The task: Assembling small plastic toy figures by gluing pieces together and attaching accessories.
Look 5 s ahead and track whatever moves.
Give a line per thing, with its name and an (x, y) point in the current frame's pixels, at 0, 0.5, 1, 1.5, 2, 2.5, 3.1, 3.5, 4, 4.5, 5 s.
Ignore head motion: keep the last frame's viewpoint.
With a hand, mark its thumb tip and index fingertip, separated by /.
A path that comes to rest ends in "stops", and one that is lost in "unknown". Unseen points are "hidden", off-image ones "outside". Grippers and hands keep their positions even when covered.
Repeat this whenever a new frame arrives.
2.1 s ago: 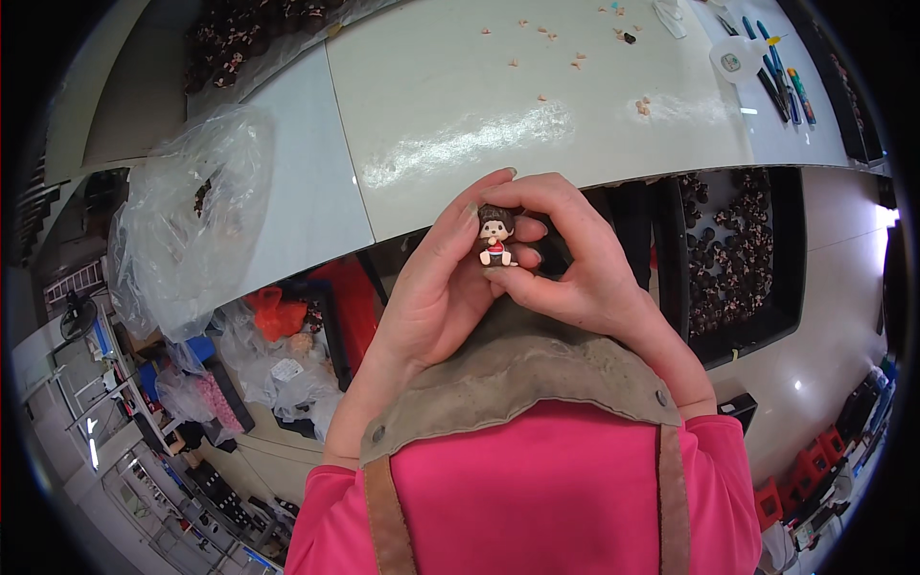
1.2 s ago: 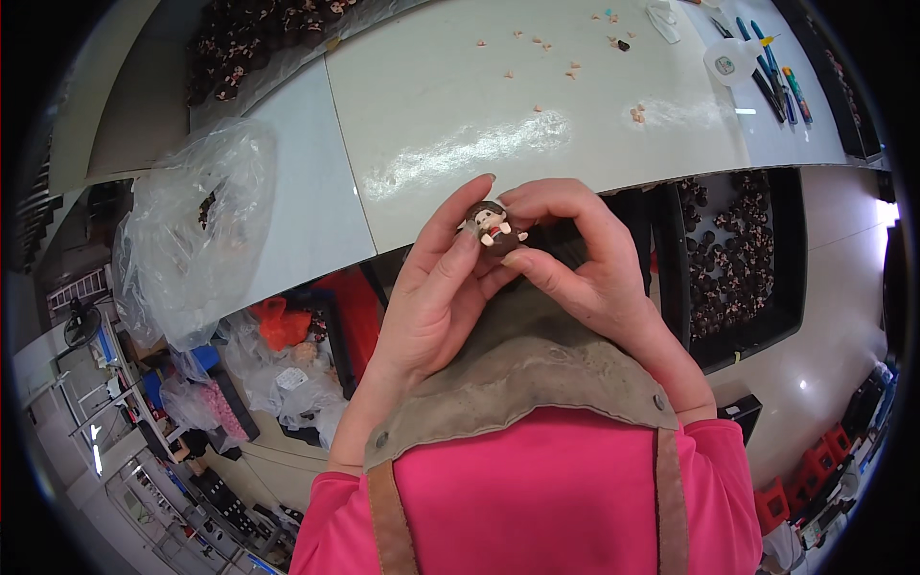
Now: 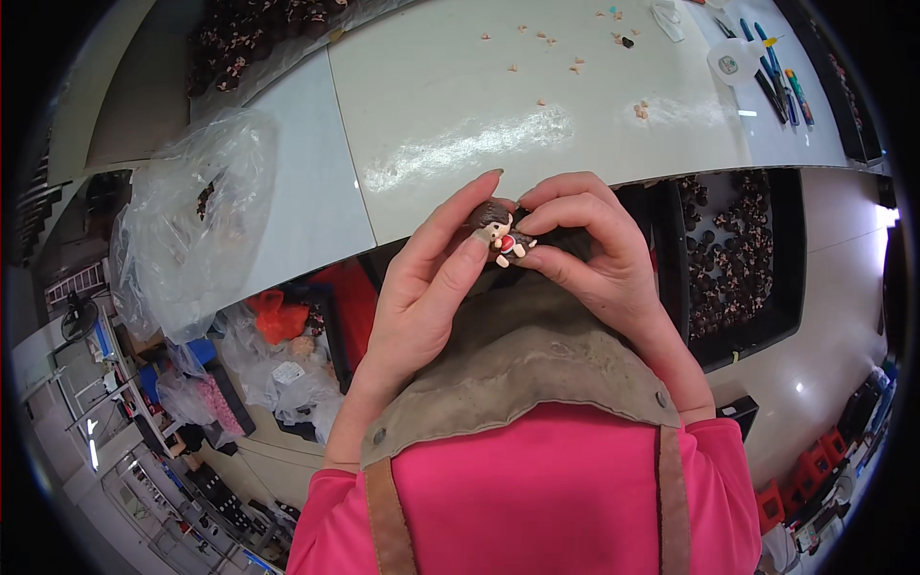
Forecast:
brown monkey figurine with red bib: (500, 234) (503, 234) (504, 234) (673, 245) hidden hidden hidden hidden hidden hidden hidden
brown monkey figurine with red bib: hidden hidden hidden hidden hidden hidden hidden (497, 168) (518, 235) stops
left hand: (477, 242)/(486, 177) (483, 240)/(499, 183) (480, 230)/(500, 180) (395, 187)/(423, 150) (362, 187)/(383, 128) outside outside (501, 180)/(491, 129) (493, 227)/(501, 194) (503, 231)/(510, 190) (486, 222)/(514, 192)
right hand: (523, 261)/(526, 227) (525, 263)/(532, 232) (522, 267)/(533, 232) (678, 260)/(680, 250) (740, 247)/(739, 247) (527, 159)/(540, 160) (496, 148)/(512, 145) (513, 217)/(534, 164) (532, 275)/(543, 235) (538, 269)/(548, 238) (533, 276)/(546, 240)

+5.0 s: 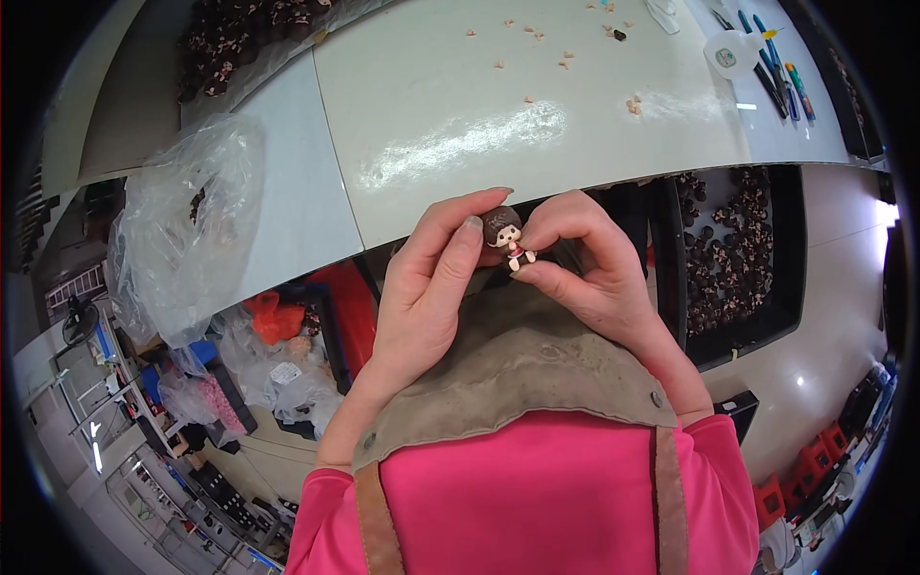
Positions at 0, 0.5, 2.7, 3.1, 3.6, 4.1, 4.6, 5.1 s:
brown monkey figurine with red bib: (509, 239) (507, 241) (500, 247) (503, 238) (503, 241) (510, 240) (488, 226) (478, 263)
small black trimming snips: (770, 91) (770, 91) (770, 91) (770, 91) (770, 91) (770, 91) (770, 91) (731, 136)
left hand: (470, 228)/(499, 195) (471, 232)/(497, 203) (477, 238)/(495, 209) (466, 228)/(488, 197) (473, 225)/(501, 200) (470, 219)/(515, 203) (457, 224)/(486, 178) (479, 291)/(479, 239)
right hand: (520, 281)/(532, 244) (520, 281)/(529, 248) (524, 271)/(531, 242) (531, 245)/(529, 226) (522, 264)/(533, 223) unknown

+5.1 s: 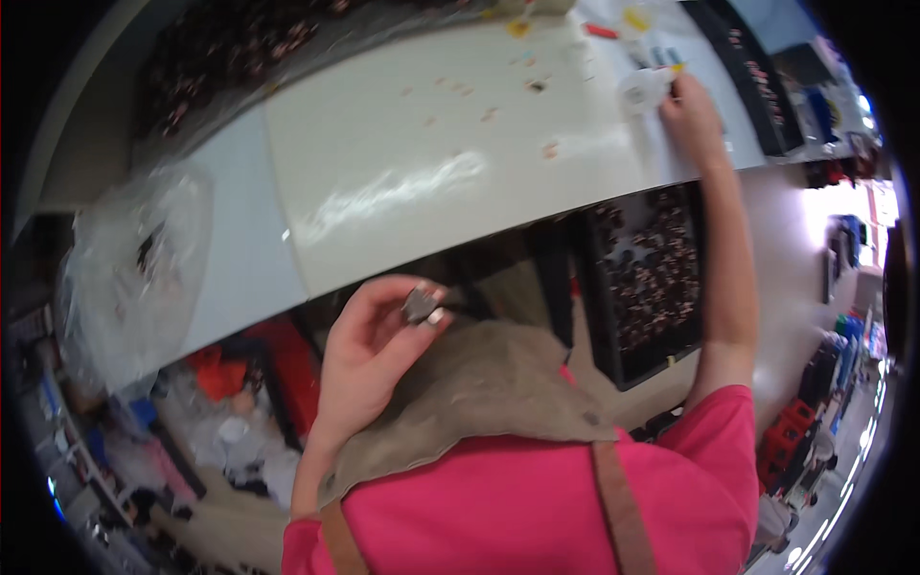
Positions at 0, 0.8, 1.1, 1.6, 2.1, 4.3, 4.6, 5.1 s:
brown monkey figurine with red bib: (421, 305) (455, 299) (450, 303) (458, 303) (459, 307) hidden (463, 308) (467, 309)
small black trimming snips: (635, 173) (510, 310) (482, 315) (481, 313) (487, 313) (491, 313) stops
left hand: (424, 329)/(420, 285) (462, 323)/(452, 280) (456, 324)/(450, 281) (451, 328)/(461, 278) (454, 330)/(467, 280) unknown
right hand: (660, 92)/(665, 81) (523, 307)/(513, 296) (478, 325)/(493, 303) (475, 326)/(512, 303) (478, 331)/(515, 301) (478, 333)/(516, 299) stops

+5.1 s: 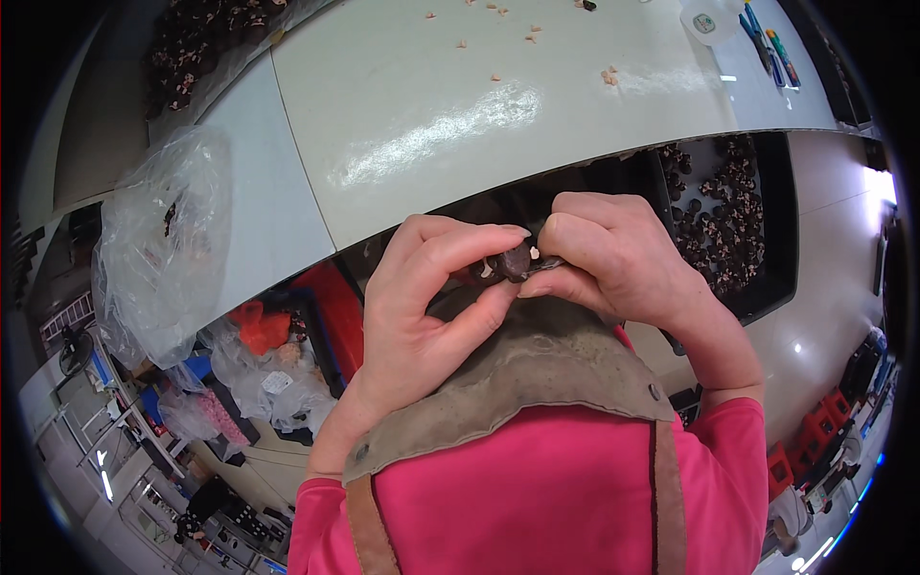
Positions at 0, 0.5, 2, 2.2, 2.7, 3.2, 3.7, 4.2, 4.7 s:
right hand: (521, 298)/(571, 252) (524, 299)/(570, 254) (532, 274)/(552, 248) (530, 272)/(553, 248) (531, 266)/(562, 249) (531, 267)/(560, 248) (533, 262)/(545, 242) (528, 267)/(539, 247) (531, 275)/(549, 253)

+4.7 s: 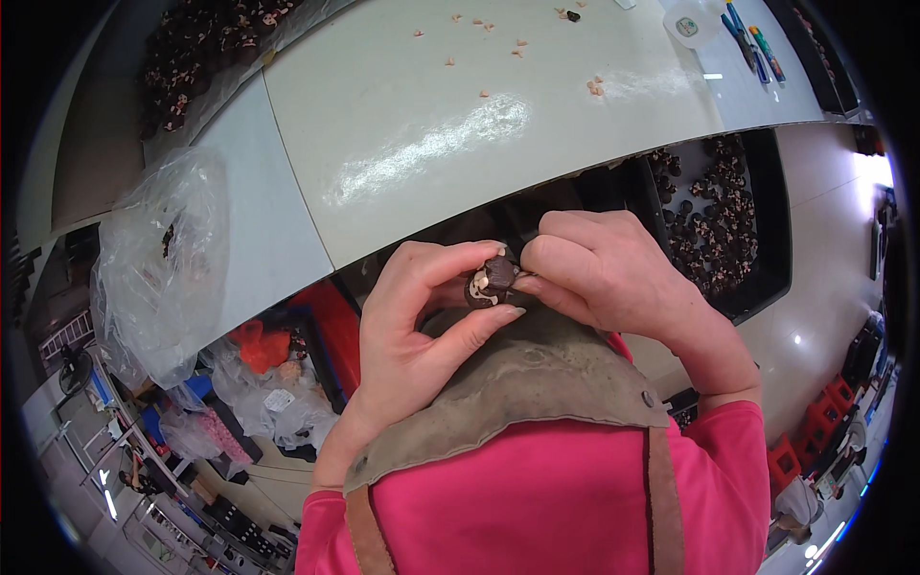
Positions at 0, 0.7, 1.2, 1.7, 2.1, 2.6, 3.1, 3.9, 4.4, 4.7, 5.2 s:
small black trimming snips: (525, 273) (533, 272) (537, 275) (539, 277) (542, 276) (566, 250) (536, 277) stops
left hand: (508, 314)/(492, 248) (506, 315)/(493, 247) (508, 318)/(499, 243) (505, 316)/(500, 240) (505, 317)/(500, 240) (489, 295)/(491, 234) (474, 283)/(504, 245) stops
right hand: (526, 287)/(543, 265) (521, 291)/(552, 266) (525, 295)/(562, 267) (525, 299)/(565, 268) (526, 299)/(566, 267) (536, 287)/(559, 257) (519, 310)/(557, 260) (512, 313)/(553, 266) stops

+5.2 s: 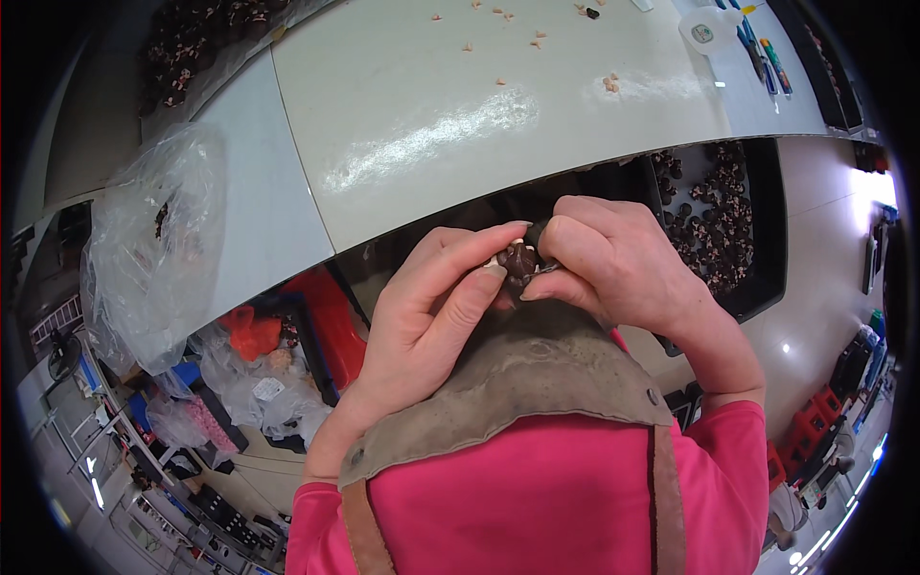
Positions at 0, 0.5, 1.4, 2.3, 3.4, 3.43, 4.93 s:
left hand: (492, 276)/(517, 228) (491, 279)/(513, 229) (492, 282)/(508, 230) (496, 285)/(512, 233) (500, 290)/(498, 231) (501, 290)/(498, 232) (503, 299)/(495, 238)

